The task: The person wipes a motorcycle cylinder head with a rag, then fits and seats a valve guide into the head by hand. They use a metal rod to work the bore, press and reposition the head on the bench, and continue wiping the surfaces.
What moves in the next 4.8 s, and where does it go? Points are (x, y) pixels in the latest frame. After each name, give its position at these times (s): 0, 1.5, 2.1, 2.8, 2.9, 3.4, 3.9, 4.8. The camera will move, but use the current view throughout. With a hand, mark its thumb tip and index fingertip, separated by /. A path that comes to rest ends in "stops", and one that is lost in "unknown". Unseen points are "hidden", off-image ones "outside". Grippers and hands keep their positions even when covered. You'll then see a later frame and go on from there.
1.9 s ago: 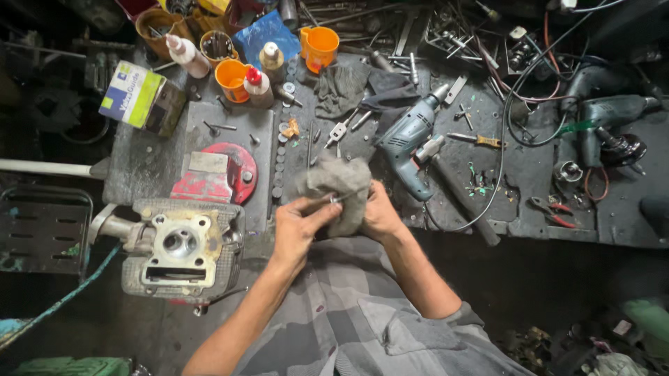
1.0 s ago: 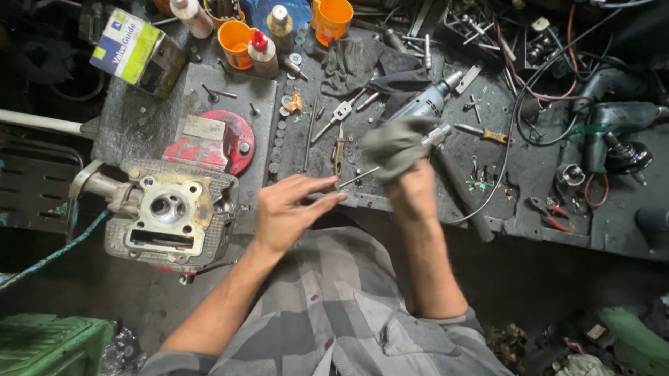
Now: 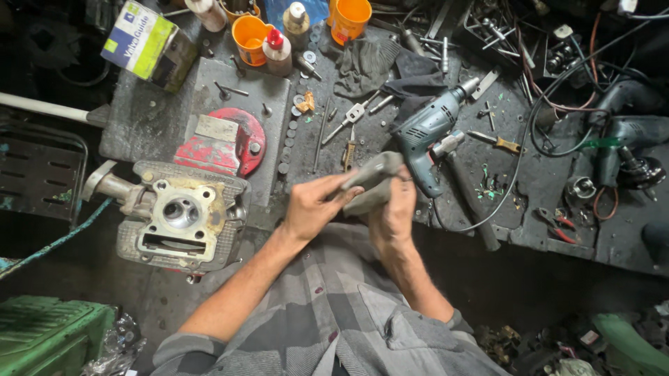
grey cloth rag: (374, 180) (340, 147) (310, 129) (339, 158) (334, 170) (339, 229) (313, 272) (204, 202)
steel engine valve: (347, 188) hidden (323, 169) (274, 199) (211, 152) (201, 131) (207, 130) (207, 130)
left hand: (358, 192)/(353, 170) (354, 208)/(357, 199) (327, 187)/(321, 191) (227, 219)/(260, 204) (222, 158)/(234, 150) (221, 136)/(224, 118) (294, 281)/(295, 264) (126, 225)/(126, 220)
right hand: (397, 171)/(384, 162) (351, 150)/(346, 144) (339, 164)/(339, 131) (349, 180)/(358, 161) (349, 185)/(356, 169) (354, 217)/(361, 200) (354, 270)/(355, 256) (243, 209)/(210, 203)

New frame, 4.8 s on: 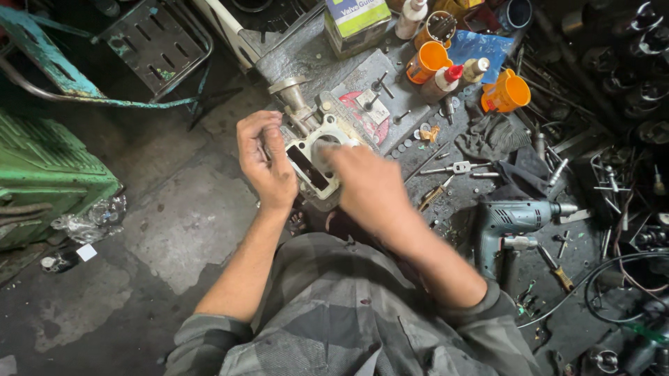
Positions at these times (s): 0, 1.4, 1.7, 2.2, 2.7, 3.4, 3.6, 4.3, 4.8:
grey cloth rag: (326, 153) (342, 143) (380, 179) (359, 185) (341, 158) (376, 202) (343, 147) (375, 226) (383, 218)
left hand: (272, 128)/(274, 124) (286, 127)/(286, 129) (285, 128)/(286, 130) (289, 127)/(289, 130) (290, 129)/(289, 131) (292, 128)/(291, 130) (292, 128)/(291, 130) (354, 189)/(349, 174) (372, 232)/(364, 218)
right hand: (349, 179)/(331, 156) (374, 174)/(345, 155) (384, 187)/(386, 182) (374, 189)/(349, 197) (351, 177)/(329, 147) (375, 172)/(359, 159) (358, 169)/(344, 155) (408, 243)/(409, 229) (396, 234)/(395, 204)

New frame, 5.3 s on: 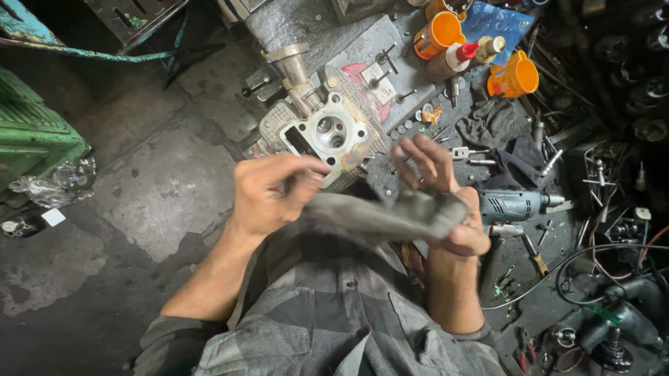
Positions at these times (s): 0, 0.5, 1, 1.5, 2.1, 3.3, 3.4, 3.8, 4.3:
grey cloth rag: (387, 217) (349, 145) (349, 143) (381, 132) (371, 188) (425, 118) (417, 131) (413, 132) (353, 143)
left hand: (319, 174)/(320, 169) (295, 133)/(307, 116) (298, 129)/(311, 127) (304, 131)/(315, 131) (313, 146)/(319, 148) (313, 152)/(318, 152) (313, 149)/(318, 150) (319, 154)/(319, 155) (320, 156)/(319, 157)
right hand: (434, 232)/(406, 222) (347, 184)/(349, 160) (360, 174)/(354, 154) (368, 178)/(353, 160) (358, 158)/(356, 152) (361, 167)/(348, 142) (361, 177)/(359, 158) (363, 176)/(354, 156) (377, 168)/(362, 154)

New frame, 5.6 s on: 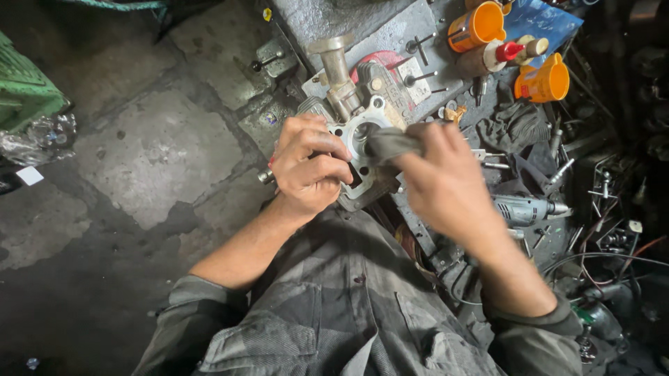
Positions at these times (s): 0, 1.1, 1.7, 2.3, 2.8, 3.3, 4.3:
grey cloth rag: (392, 144) (364, 136) (420, 189) hidden hidden hidden hidden
steel engine valve: (417, 78) (417, 78) (417, 78) (417, 78) (417, 78) (453, 82) (366, 141)
left hand: (349, 168)/(348, 171) (340, 164)/(344, 165) (305, 132)/(302, 141) (296, 133)/(299, 130) (306, 137)/(321, 149) (312, 180)/(304, 184) (332, 200)/(344, 170)
right hand: (410, 174)/(399, 161) (374, 171)/(381, 155) (425, 213)/(417, 183) (449, 214)/(435, 197) (435, 94)/(454, 74) (464, 63)/(470, 67) (379, 140)/(378, 127)

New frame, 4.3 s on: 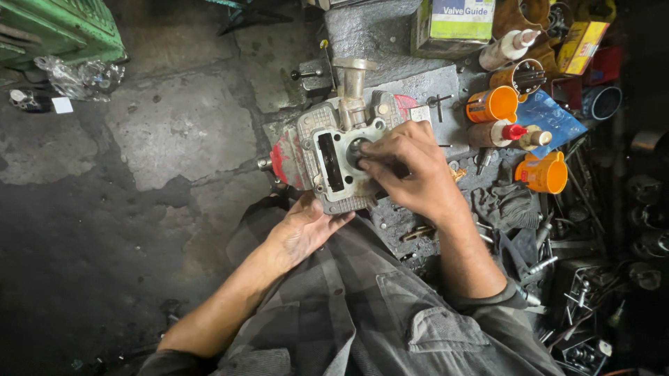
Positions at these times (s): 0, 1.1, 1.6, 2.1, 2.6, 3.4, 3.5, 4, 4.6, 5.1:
left hand: (314, 204)/(336, 184) (311, 187)/(342, 177) stops
right hand: (373, 162)/(375, 149) (381, 184)/(370, 152) (393, 203)/(396, 181) (399, 209)/(395, 176) (406, 203)/(393, 177) (401, 200)/(383, 174) (397, 205)/(381, 182) (393, 207)/(388, 173) (377, 184)/(366, 163) (376, 179)/(367, 162)

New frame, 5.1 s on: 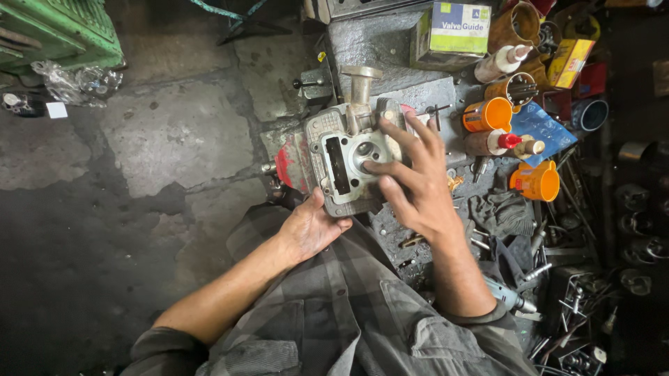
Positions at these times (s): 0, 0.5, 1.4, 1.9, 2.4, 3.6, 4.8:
right hand: (380, 183)/(371, 167) (390, 197)/(385, 159) (401, 193)/(380, 159) (411, 192)/(397, 159) (388, 206)/(372, 176) (413, 191)/(406, 163) (362, 174)/(371, 150)

